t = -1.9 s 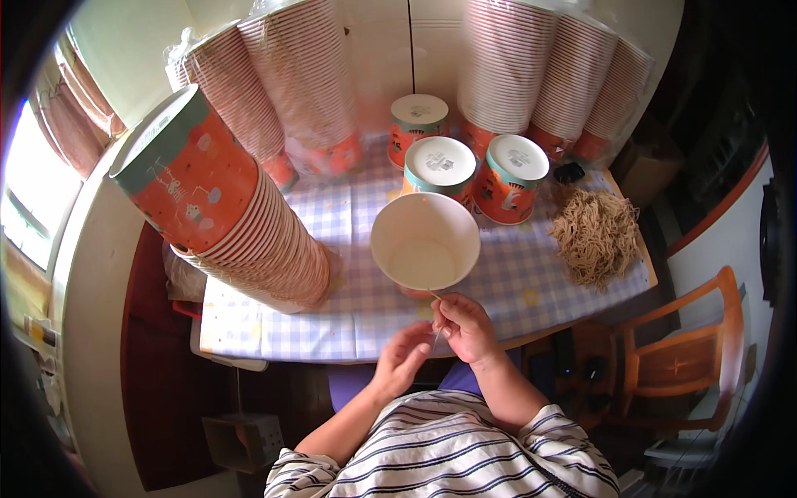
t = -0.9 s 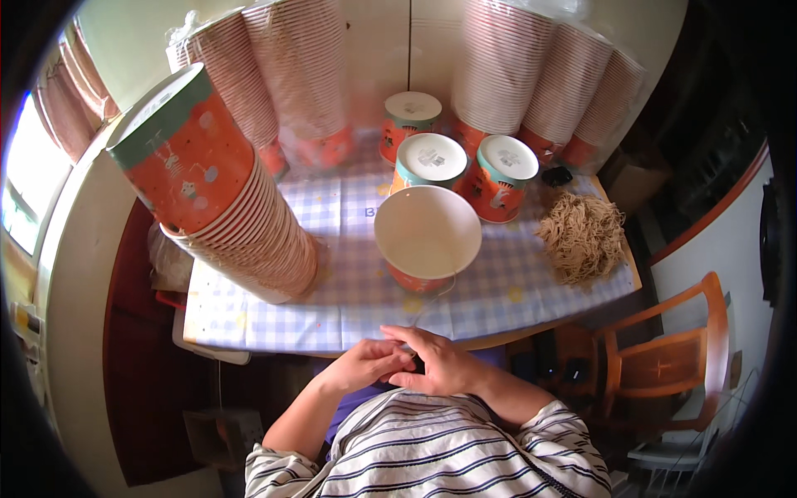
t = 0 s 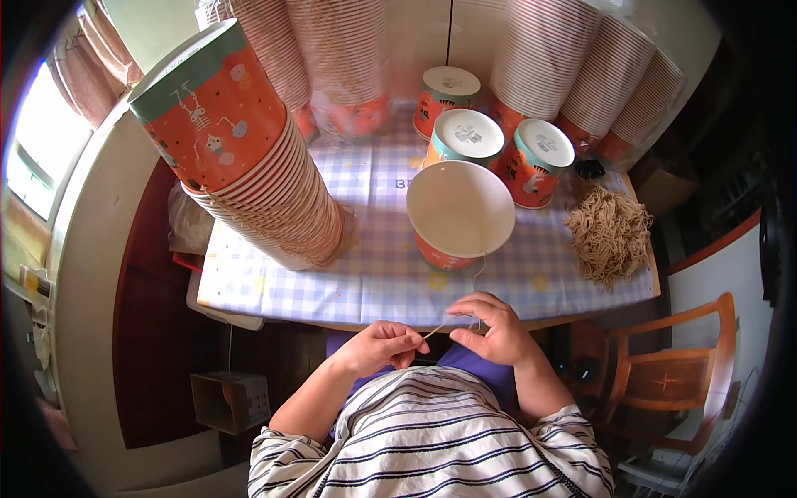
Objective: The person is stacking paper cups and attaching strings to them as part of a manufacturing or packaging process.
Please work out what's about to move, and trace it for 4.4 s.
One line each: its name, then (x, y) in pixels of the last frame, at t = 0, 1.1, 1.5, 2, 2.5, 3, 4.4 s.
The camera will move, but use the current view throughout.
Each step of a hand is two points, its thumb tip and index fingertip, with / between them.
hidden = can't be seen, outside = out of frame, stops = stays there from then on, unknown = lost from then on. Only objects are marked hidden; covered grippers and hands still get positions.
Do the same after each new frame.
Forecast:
orange paper bucket with teal band: (460, 215) (460, 215) (460, 215) (460, 215) (460, 215) (451, 217) (467, 230)
piece of tan twine: (468, 305) (475, 283) (475, 284) (475, 275) (478, 272) (463, 187) (498, 214)
left hand: (416, 335)/(426, 348) (423, 332)/(426, 334) (430, 343)/(432, 333) (428, 316)/(431, 306) (429, 313)/(435, 309) (426, 178)/(422, 170) (412, 222)/(414, 215)
right hand: (454, 332)/(452, 311) (436, 335)/(433, 328) (445, 339)/(449, 333) (446, 315)/(449, 308) (450, 313)/(450, 307) (470, 194)/(470, 188) (424, 216)/(422, 215)

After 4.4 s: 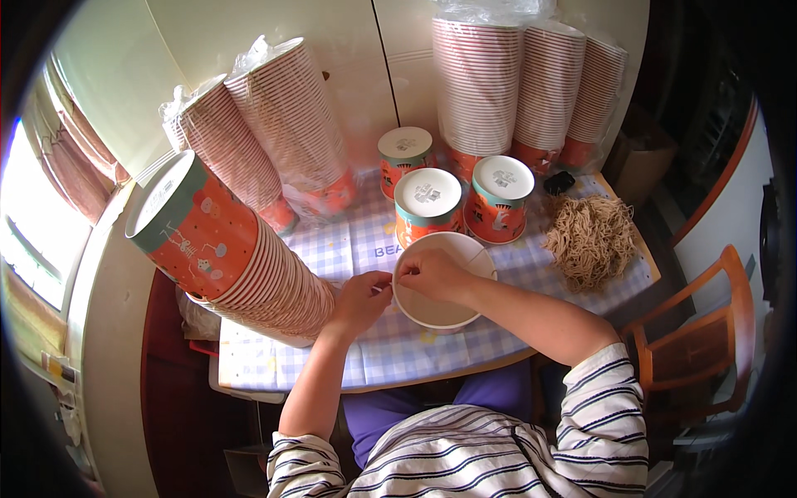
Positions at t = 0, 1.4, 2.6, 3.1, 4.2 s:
orange paper bucket with teal band: (445, 283) (446, 282) (431, 289) (431, 289) (429, 296)
piece of tan twine: (471, 260) (472, 261) (396, 328) (384, 338) (418, 300)
left hand: (392, 288)/(394, 280) (394, 286)/(394, 282) (379, 333)/(389, 335) (399, 339)/(398, 330) (396, 351)/(393, 346)
right hand: (402, 280)/(400, 279) (400, 283)/(403, 281) (408, 331)/(397, 326) (383, 335)/(376, 328) (418, 357)/(417, 353)

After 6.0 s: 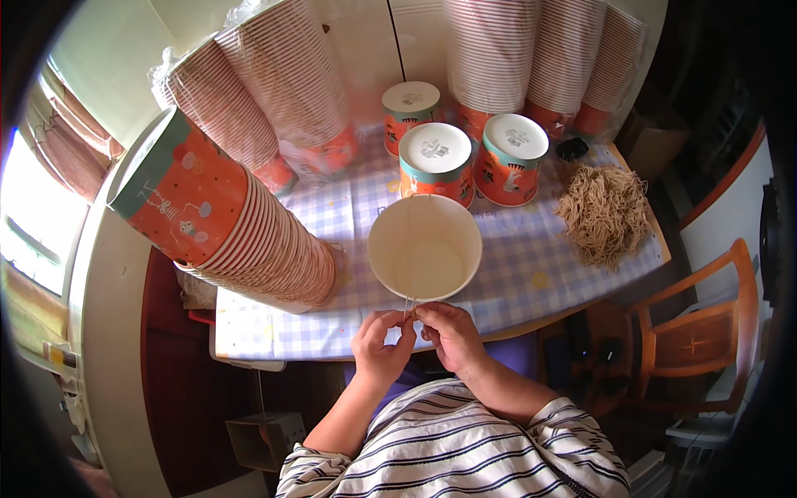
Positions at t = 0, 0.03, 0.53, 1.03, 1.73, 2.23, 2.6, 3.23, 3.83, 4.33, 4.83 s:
left hand: (407, 322)/(404, 315) (407, 322)/(404, 315) (410, 318)/(407, 314) (409, 317)/(408, 315) (403, 319)/(404, 322) (405, 319)/(407, 322) (402, 317)/(408, 320) (405, 316)/(411, 318) (412, 326)/(410, 318) (429, 318)/(427, 302) (421, 315)/(421, 309)
right hand: (422, 309)/(412, 308) (421, 308)/(412, 308) (421, 310)/(414, 309) (421, 312)/(415, 309) (425, 306)/(417, 307) (424, 305)/(420, 308) (433, 299)/(423, 303) (423, 311)/(422, 311) (425, 296)/(421, 296) (431, 299)/(426, 296) (427, 304)/(427, 299)

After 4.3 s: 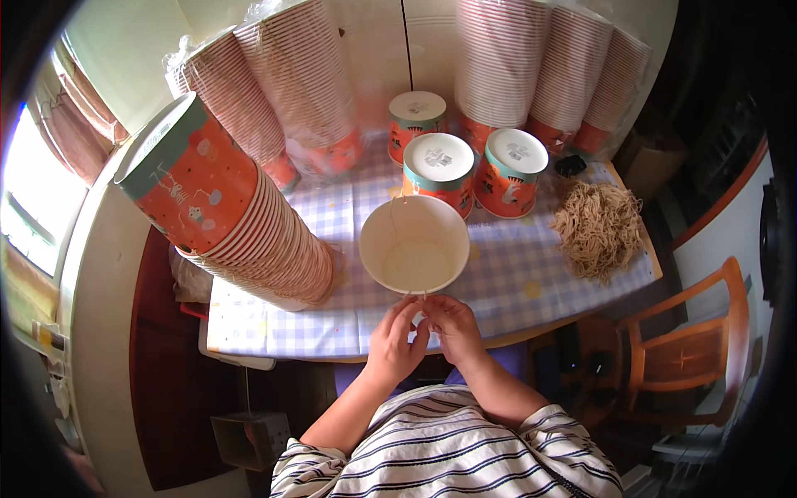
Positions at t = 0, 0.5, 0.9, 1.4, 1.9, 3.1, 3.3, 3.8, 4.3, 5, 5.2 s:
piece of tan twine: (391, 276) (392, 277) (397, 275) (396, 274) (388, 275) (458, 270) (451, 290) (428, 297) (420, 295) (434, 299) (432, 297)
left hand: (424, 321)/(424, 305) (416, 319)/(417, 313) (416, 322)/(418, 316) (416, 325)/(419, 320) (371, 320)/(372, 307) (396, 299)/(401, 287) (397, 301)/(399, 287) (420, 302)/(421, 289) (416, 300)/(419, 289) (423, 301)/(441, 279) (423, 302)/(439, 279)
right hand: (427, 303)/(421, 300) (422, 308)/(423, 303) (423, 303)/(421, 301) (424, 295)/(421, 296) (437, 275)/(437, 267) (484, 267)/(481, 258) (469, 303)/(463, 288) (429, 306)/(434, 297) (421, 304)/(426, 298) unknown

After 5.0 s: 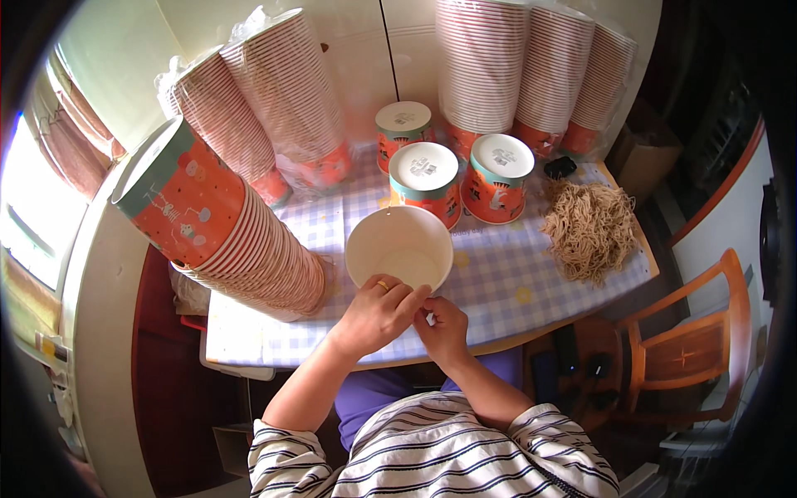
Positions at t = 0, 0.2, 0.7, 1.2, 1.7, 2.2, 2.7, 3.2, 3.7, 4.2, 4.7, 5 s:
orange paper bucket with teal band: (400, 254) (400, 254) (399, 254) (397, 272) (389, 260) (380, 262) (379, 263) (379, 263) (379, 264) (385, 262) (391, 247) (386, 148)
piece of tan twine: (421, 306) (421, 305) (417, 303) (457, 259) (444, 279) (434, 284) (438, 284) (438, 283) (438, 281) hidden hidden hidden
left hand: (411, 309)/(427, 287) (411, 310)/(425, 287) (409, 308)/(421, 286) (355, 285)/(362, 266) (402, 312)/(412, 298) (429, 289)/(424, 284) (429, 285)/(421, 288) (432, 291)/(435, 271) (431, 292)/(429, 265) (384, 312)/(386, 301) (374, 303)/(370, 292) (345, 306)/(336, 291)

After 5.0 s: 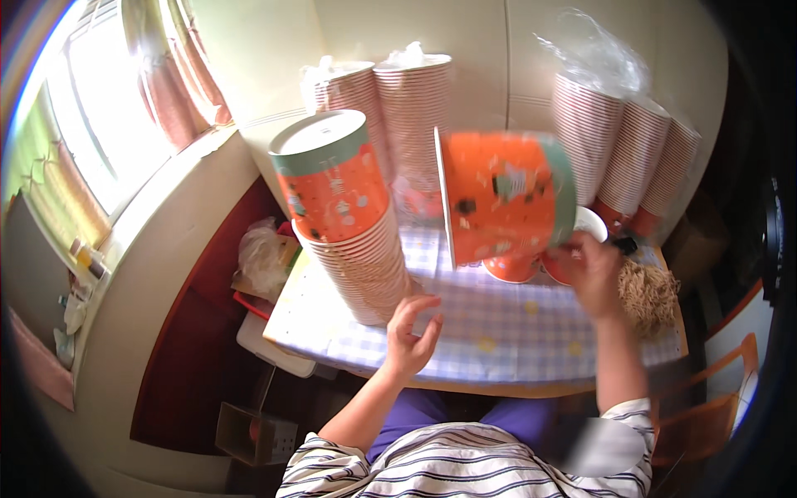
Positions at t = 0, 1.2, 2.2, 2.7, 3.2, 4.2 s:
orange paper bucket with teal band: (502, 195) (325, 170) stops
orange paper bucket with teal band: (512, 265) (512, 265) (512, 265) (512, 265) (519, 233) (513, 300)
left hand: (438, 317)/(436, 302) (461, 345)/(463, 339) (461, 348)/(465, 341) (457, 352)/(460, 345) (457, 352)/(459, 343) (469, 293)/(465, 285)
right hand: (553, 252)/(559, 240) (349, 114)/(349, 119) (355, 139)/(348, 136) (528, 293)/(534, 274) (535, 245)/(543, 234) (534, 306)/(524, 305)

